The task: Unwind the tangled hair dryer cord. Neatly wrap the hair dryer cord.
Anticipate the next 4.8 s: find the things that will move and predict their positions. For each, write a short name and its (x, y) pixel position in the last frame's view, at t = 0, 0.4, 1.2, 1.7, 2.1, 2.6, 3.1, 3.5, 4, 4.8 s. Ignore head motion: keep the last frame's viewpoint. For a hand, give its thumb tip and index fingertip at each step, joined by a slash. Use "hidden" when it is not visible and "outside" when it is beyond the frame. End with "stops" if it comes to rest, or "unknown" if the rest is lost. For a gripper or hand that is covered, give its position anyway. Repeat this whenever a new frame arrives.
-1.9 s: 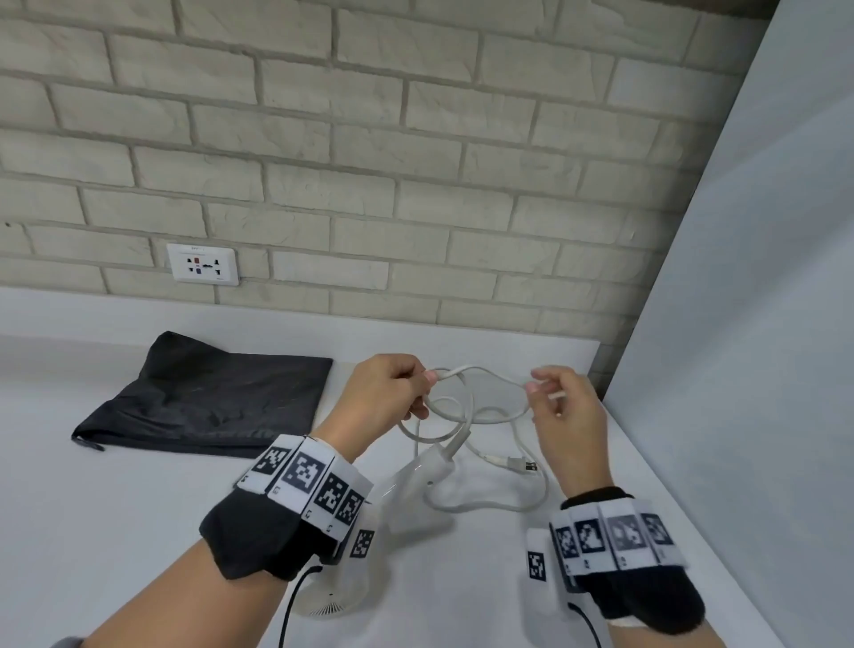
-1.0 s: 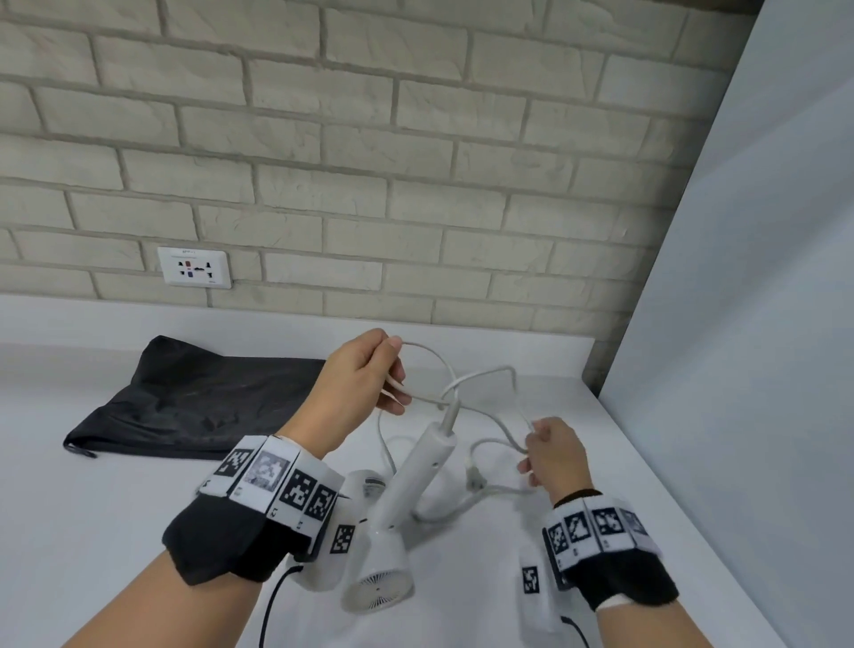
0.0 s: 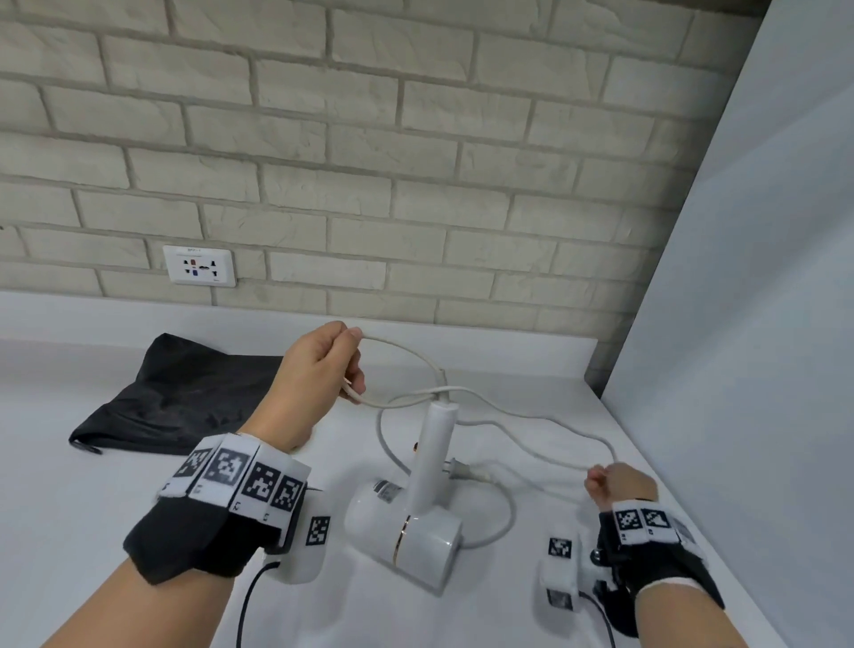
white hair dryer with cord: (419, 497) (425, 493) (417, 485) (416, 488) (414, 484) (413, 490) (406, 505) (412, 502) (406, 497) (378, 450)
left hand: (357, 329)/(351, 362) (388, 323)/(384, 356) (355, 326)/(347, 357) (374, 318)/(361, 351) (369, 314)/(354, 349) (363, 304)/(370, 322) (399, 308)/(376, 319) (407, 329)/(408, 317) (395, 296)/(431, 336) (399, 268)/(430, 265)
right hand: (605, 467)/(592, 463) (533, 383)/(513, 358) (677, 344)/(666, 341) (440, 457)/(414, 432) (432, 446)/(434, 445) (534, 455)/(528, 456) (567, 354)/(556, 359) (431, 364)/(423, 314) (474, 294)/(454, 301) (417, 407)/(404, 398)

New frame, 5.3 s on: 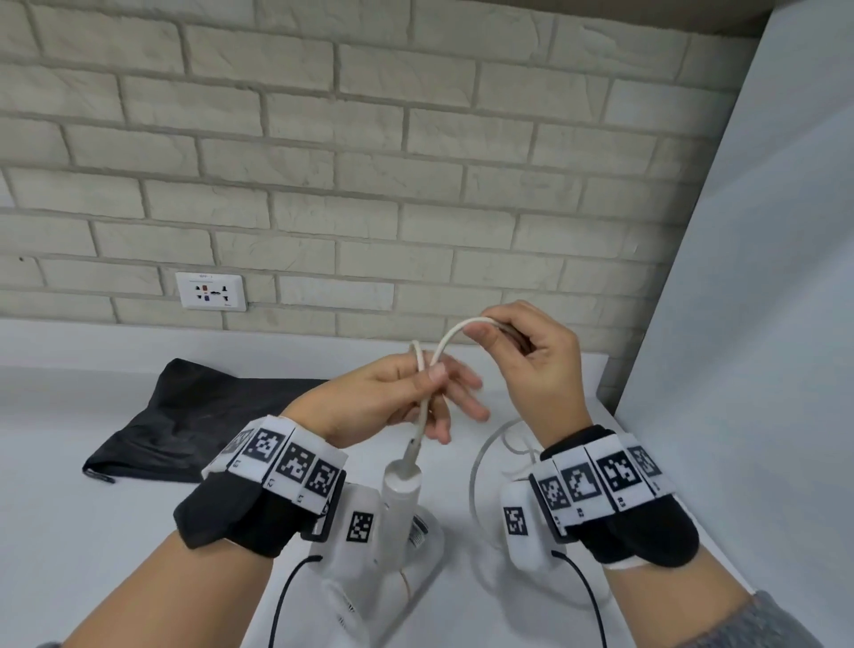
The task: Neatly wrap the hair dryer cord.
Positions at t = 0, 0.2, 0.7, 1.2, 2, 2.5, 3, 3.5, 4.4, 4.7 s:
white hair dryer with cord: (392, 548) (393, 547) (395, 539) (356, 502) (395, 534) (354, 500) (389, 532) (372, 509) (402, 506) (407, 537)
left hand: (451, 360)/(484, 385) (447, 358)/(451, 397) (407, 336)/(395, 378) (373, 315)/(397, 351) (402, 319)/(400, 362) (405, 320)/(418, 336) (419, 341)/(410, 386) (371, 304)/(403, 319) (459, 356)/(417, 389) (440, 355)/(400, 388)
right hand: (469, 323)/(466, 324) (464, 318)/(467, 328) (393, 420)/(386, 436) (471, 431)/(477, 448) (402, 424)/(384, 397) (456, 420)/(452, 430) (421, 299)/(434, 313) (417, 468)/(396, 437) (494, 277)/(486, 281) (413, 380)/(405, 369)

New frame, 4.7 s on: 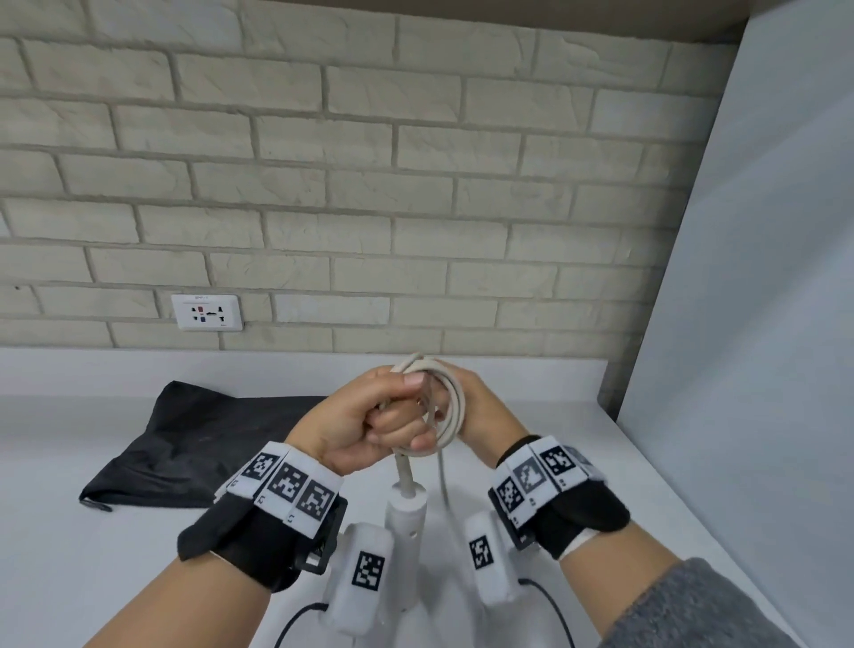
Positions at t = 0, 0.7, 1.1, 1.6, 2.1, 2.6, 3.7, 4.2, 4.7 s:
white hair dryer with cord: (406, 561) (411, 541) (396, 551) (395, 554) (399, 549) (394, 547) (398, 549) (393, 544) (390, 542)
left hand: (432, 374)/(394, 409) (415, 339)/(408, 379) (407, 341)/(408, 366) (396, 341)/(394, 365) (402, 334)/(414, 370) (395, 333)/(408, 370) (415, 346)/(401, 391) (428, 352)/(427, 384) (418, 351)/(419, 370)
right hand: (408, 397)/(400, 386) (418, 399)/(398, 404) (437, 376)/(418, 381) (425, 413)/(413, 404) (427, 381)/(400, 391) (417, 396)/(398, 409) (418, 391)/(405, 379) (434, 374)/(422, 387) (480, 346)/(471, 341)

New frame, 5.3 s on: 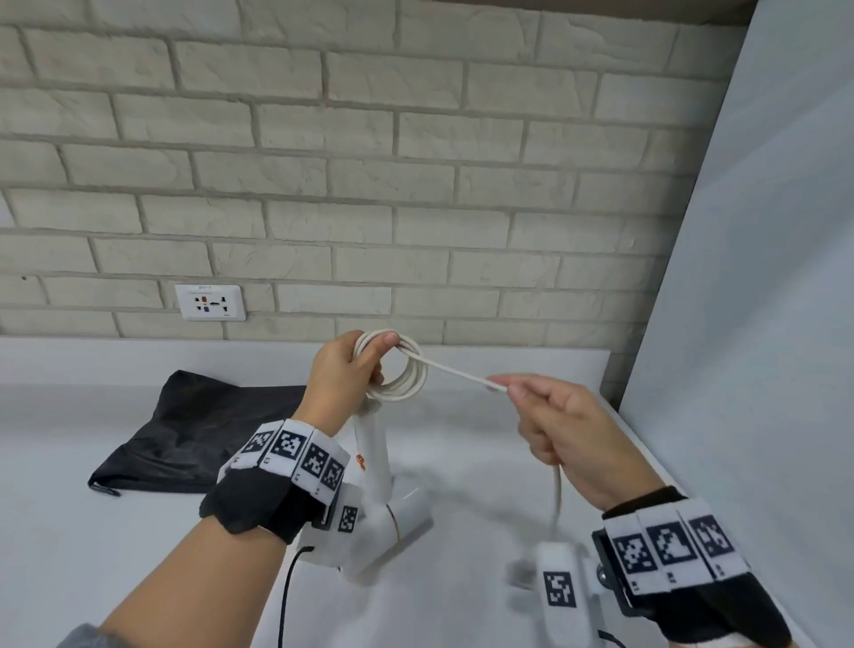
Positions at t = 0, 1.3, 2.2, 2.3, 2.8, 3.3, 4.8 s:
white hair dryer with cord: (379, 497) (390, 522) (394, 524) (395, 525) (399, 528) (403, 520) (421, 537)
left hand: (394, 330)/(386, 356) (394, 340)/(403, 374) (409, 351)/(414, 367) (412, 351)/(415, 371) (419, 350)/(421, 377) (408, 345)/(410, 376) (470, 394)/(468, 398)
right hand: (515, 384)/(489, 381) (421, 382)/(398, 401) (427, 390)/(435, 366) (409, 410)/(406, 391) (432, 465)/(454, 464) (461, 503)/(476, 526) (474, 353)/(452, 413)

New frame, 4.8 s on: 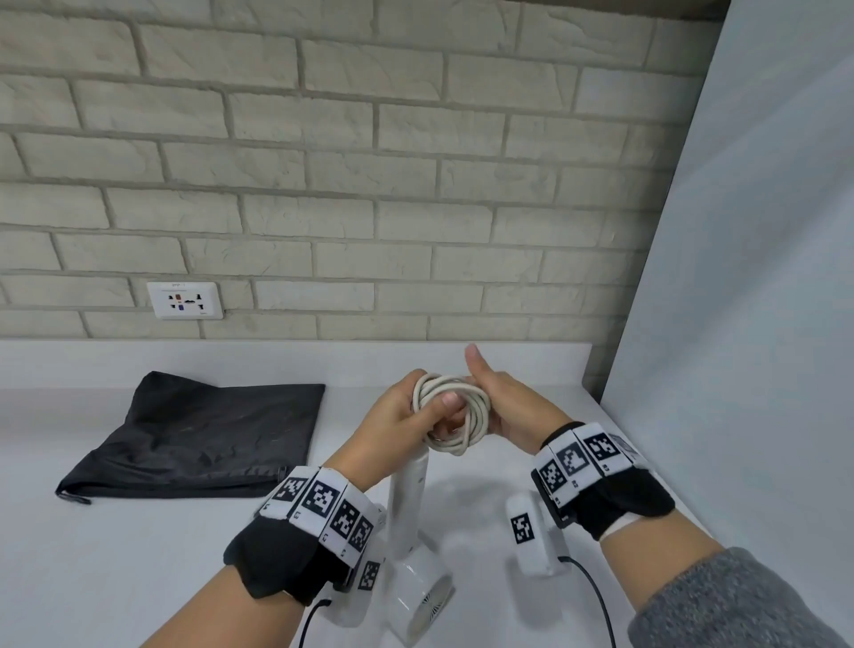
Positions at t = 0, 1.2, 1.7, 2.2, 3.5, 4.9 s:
white hair dryer with cord: (406, 537) (415, 526) (417, 523) (421, 519) (378, 511) (395, 515)
left hand: (453, 391)/(451, 395) (447, 370)/(450, 380) (440, 364)/(439, 368) (442, 365)/(433, 371) (413, 359)/(408, 394) (440, 362)/(447, 383)
right hand: (457, 349)/(436, 410) (459, 391)/(478, 381) (454, 394)/(453, 400) (495, 382)/(480, 401) (477, 412)/(469, 422) (411, 416)/(435, 374)

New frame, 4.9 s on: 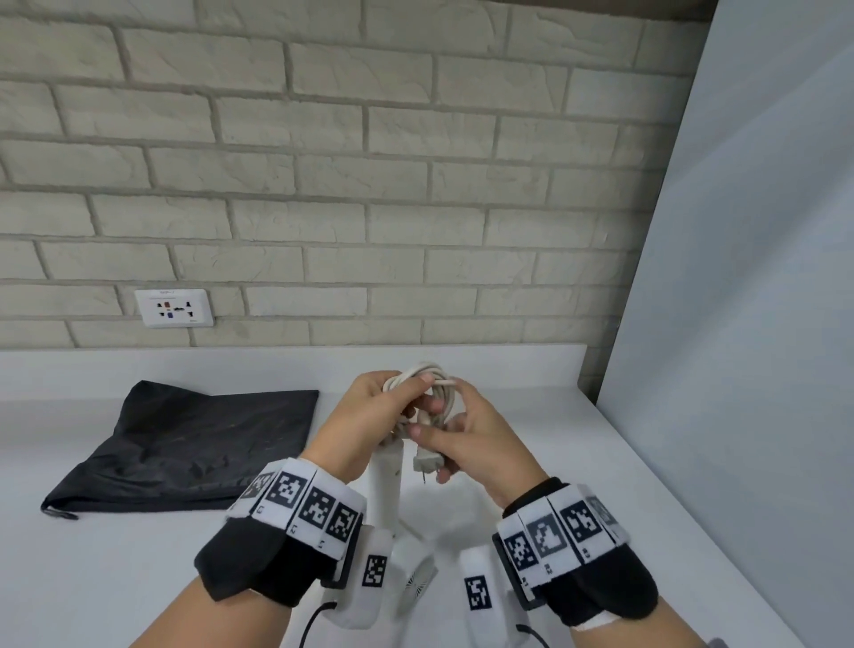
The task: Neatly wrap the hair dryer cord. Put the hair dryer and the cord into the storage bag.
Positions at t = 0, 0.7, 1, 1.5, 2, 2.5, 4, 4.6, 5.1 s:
white hair dryer with cord: (388, 528) (389, 506) (381, 512) (435, 500) (427, 528) (423, 533) (423, 533) (456, 500) (327, 514)
black storage bag: (194, 450) (194, 450) (194, 450) (194, 450) (193, 447) (207, 462) (238, 497) (239, 482) (234, 483)
left hand: (433, 368)/(440, 390) (374, 352)/(392, 365) (364, 353)/(377, 365) (340, 474)/(343, 481) (264, 488)/(266, 466) (248, 507)/(244, 497) (159, 514)/(151, 469) (143, 522)/(152, 473) (188, 516)/(236, 447)
right hand: (404, 424)/(428, 381) (375, 472)/(421, 400) (366, 516)/(372, 473) (443, 503)/(416, 476) (432, 524)/(407, 498) (384, 489)/(377, 469) (363, 519)/(347, 462) (382, 554)/(347, 524) (332, 555)/(285, 501)

